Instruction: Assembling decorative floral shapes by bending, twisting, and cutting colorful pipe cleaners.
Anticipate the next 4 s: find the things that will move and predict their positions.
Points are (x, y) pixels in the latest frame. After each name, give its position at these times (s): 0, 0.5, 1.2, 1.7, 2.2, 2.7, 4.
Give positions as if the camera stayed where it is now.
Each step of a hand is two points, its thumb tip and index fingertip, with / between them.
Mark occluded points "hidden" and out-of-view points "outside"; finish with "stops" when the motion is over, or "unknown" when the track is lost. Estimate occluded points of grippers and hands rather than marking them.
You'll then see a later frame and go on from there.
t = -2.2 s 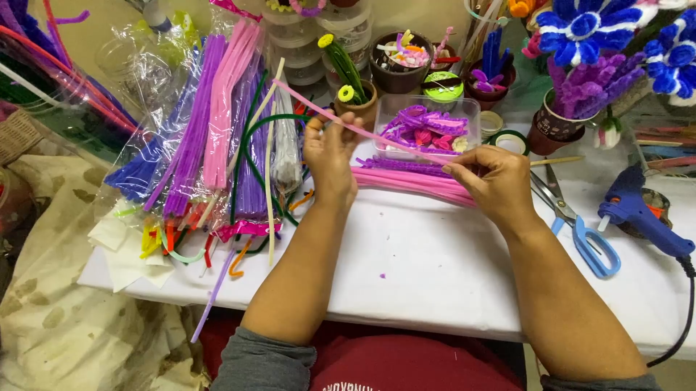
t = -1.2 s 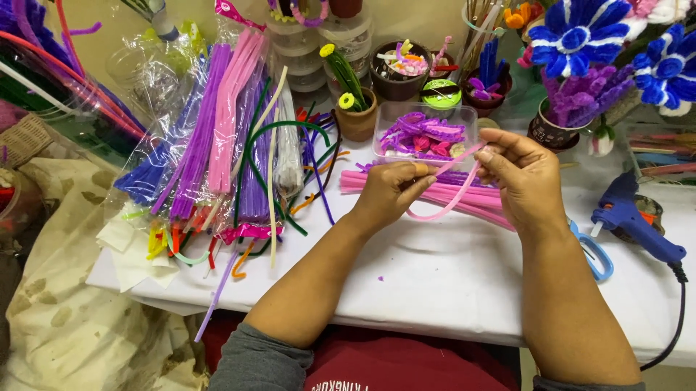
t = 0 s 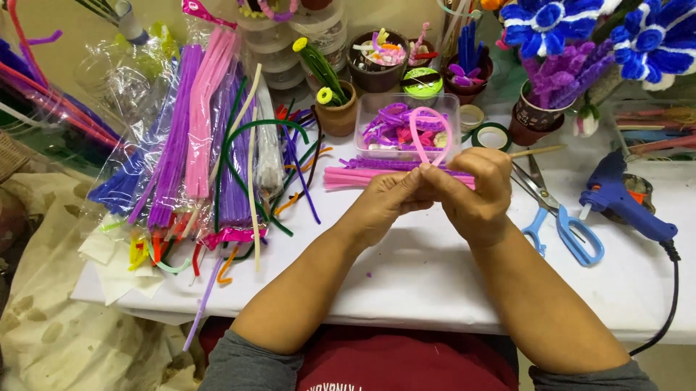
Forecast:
pink pipe cleaner: (428, 128) (394, 105) (452, 132) (456, 143) (413, 86) (387, 148) (399, 216)
blue-handled scissors: (551, 207) (551, 207) (551, 207) (551, 207) (551, 207) (552, 222) (437, 240)
left hand: (423, 168)/(443, 177) (408, 161)/(410, 176) (425, 193)/(421, 196) (411, 179)/(412, 143) (376, 152)/(368, 120) (353, 216)/(332, 212) (364, 253)/(349, 255)
right hand: (433, 169)/(421, 167) (417, 174)/(409, 176) (466, 133)/(491, 109) (500, 119)/(510, 111) (548, 233)/(561, 221) (536, 251)/(576, 240) (470, 294)/(431, 305)

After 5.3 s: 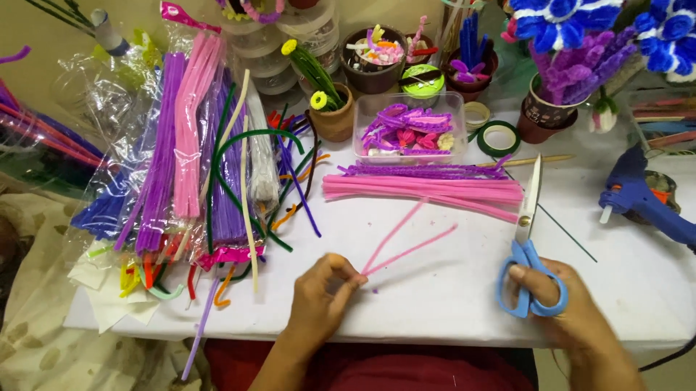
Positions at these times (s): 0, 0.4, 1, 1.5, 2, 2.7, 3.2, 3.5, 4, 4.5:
pink pipe cleaner: (405, 239) (375, 201) (416, 145) (437, 165) (420, 187) hidden hidden hidden hidden hidden
blue-handled scissors: (524, 237) (581, 236) (563, 221) stops
pink and purple petal: hidden hidden hidden hidden hidden (423, 117) (406, 110) (387, 143) (403, 179) (403, 179)
left hand: (363, 277)/(352, 277) (343, 247)/(329, 242) (372, 198)/(357, 183) (398, 212)/(404, 198) (380, 224)/(386, 216) (362, 198)/(363, 194) (355, 149)/(372, 150) (394, 154)/(392, 154) (413, 190)/(405, 187) (413, 188)/(406, 183)
right hand: (511, 269)/(513, 299) (564, 275)/(608, 284) (475, 185)/(470, 155) (427, 175)/(425, 162) (421, 184)/(420, 183) (419, 123)/(417, 112) (407, 117)/(402, 121) (398, 167)/(392, 176) (408, 179)/(406, 176) (408, 175)/(404, 178)

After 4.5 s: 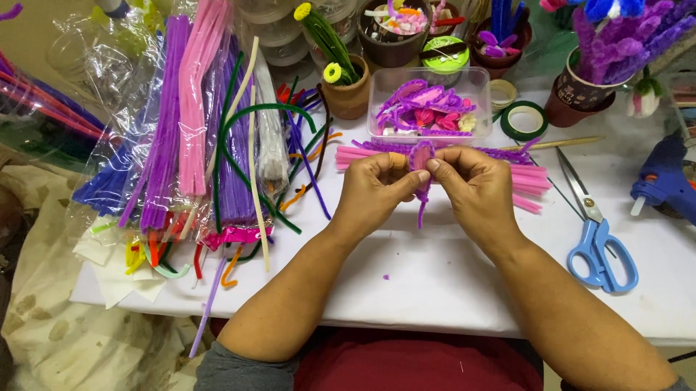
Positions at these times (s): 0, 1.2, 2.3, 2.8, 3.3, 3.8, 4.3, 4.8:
pink and purple petal: (421, 165) (423, 181) (428, 180) (429, 184) (435, 171) (435, 150) (437, 145) (438, 145)
left hand: (432, 175)/(424, 169) (423, 174)/(421, 170) (421, 173)/(418, 172) (422, 178)/(419, 177) (427, 174)/(441, 189) (428, 170)/(423, 171) (426, 168)/(422, 166) (431, 168)/(426, 171)
right hand: (426, 160)/(422, 163) (418, 167)/(415, 167) (433, 167)/(430, 168) (429, 166)/(428, 166) (450, 147)/(447, 143) (435, 155)/(434, 158) (430, 160)/(432, 165) (433, 156)/(434, 170)

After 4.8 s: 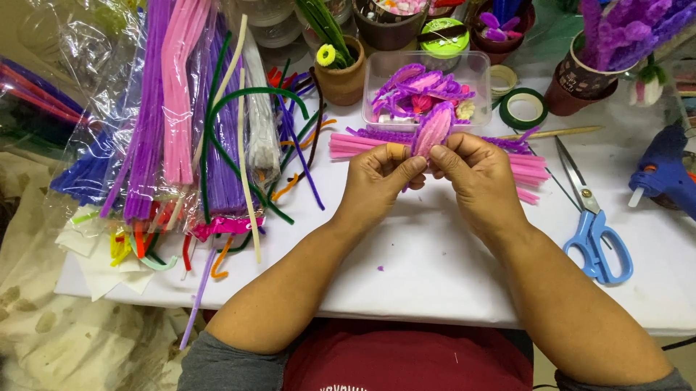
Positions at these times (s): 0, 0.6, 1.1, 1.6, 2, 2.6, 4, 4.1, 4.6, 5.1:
pink and purple petal: (435, 133) (440, 137) (446, 140) (450, 143) (454, 149) (438, 163) (431, 157) (430, 156) (435, 159) (439, 164)
left hand: (427, 157)/(422, 160) (430, 163)/(423, 166) (430, 171)/(424, 171) (430, 178)/(426, 179) (436, 180)/(429, 181) (422, 179)/(420, 174) (436, 170)/(430, 162) (434, 172)/(427, 164) (432, 169)/(429, 167) (436, 181)/(432, 172)
right hand: (430, 145)/(431, 159) (416, 152)/(425, 165) (416, 152)/(425, 165) (422, 156)/(428, 162) (434, 156)/(438, 163) (443, 139)/(444, 154) (417, 161)/(419, 165) (416, 164)/(419, 167) (425, 164)/(429, 165) (438, 146)/(437, 155)

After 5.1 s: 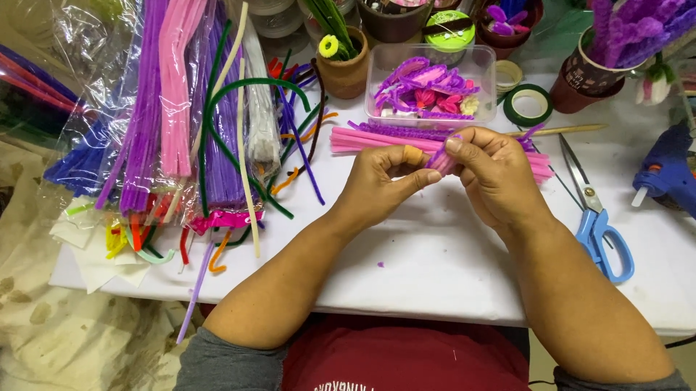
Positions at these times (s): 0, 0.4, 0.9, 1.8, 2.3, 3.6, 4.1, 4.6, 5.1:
pink and purple petal: (444, 159) (426, 142) (308, 77) (310, 76) (315, 76) (340, 86) (382, 122) (421, 155) (429, 167)
bunch of pink and purple petals: (419, 81) (419, 81) (393, 95) (448, 19) (398, 205) (411, 209) stops
pink and purple petal: hidden hidden hidden (456, 94) (456, 94) (436, 91) (463, 230) stops
left hand: (440, 176)/(437, 167) (424, 165)/(422, 160) (307, 90)/(317, 93) (307, 89)/(317, 88) (319, 93)/(321, 92) (331, 102)/(328, 79) (375, 135)/(376, 117) (411, 150)/(411, 147) (418, 170)/(419, 168)
right hand: (443, 141)/(442, 150) (427, 114)/(430, 135) (412, 85)/(383, 70) outside (383, 195)/(376, 177) (413, 54)/(409, 65) (412, 139)/(411, 94) (416, 144)/(414, 144) (427, 161)/(424, 160)

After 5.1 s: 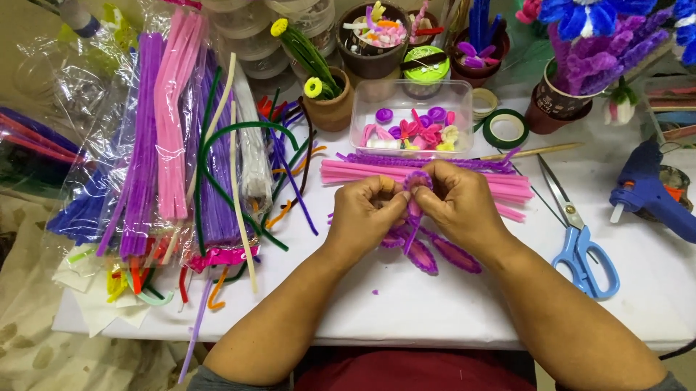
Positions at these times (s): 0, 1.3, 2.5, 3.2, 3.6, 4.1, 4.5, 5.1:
pink and purple petal: (416, 195) (417, 194) (404, 206) (406, 211) (410, 215) (411, 203) (410, 201) (423, 184)
left hand: (407, 199)/(407, 197) (407, 196)/(408, 196) (402, 190)/(405, 188) (401, 191)/(403, 193) (401, 191)/(400, 194) (417, 207)/(415, 209) (414, 206)/(412, 208) (422, 210)/(420, 208)
right hand: (414, 190)/(411, 189) (417, 187)/(413, 189) (412, 188)/(410, 185) (414, 189)/(414, 190) (414, 188)/(416, 191) (418, 180)/(418, 176) (421, 177)/(420, 177) (437, 162)/(440, 164)

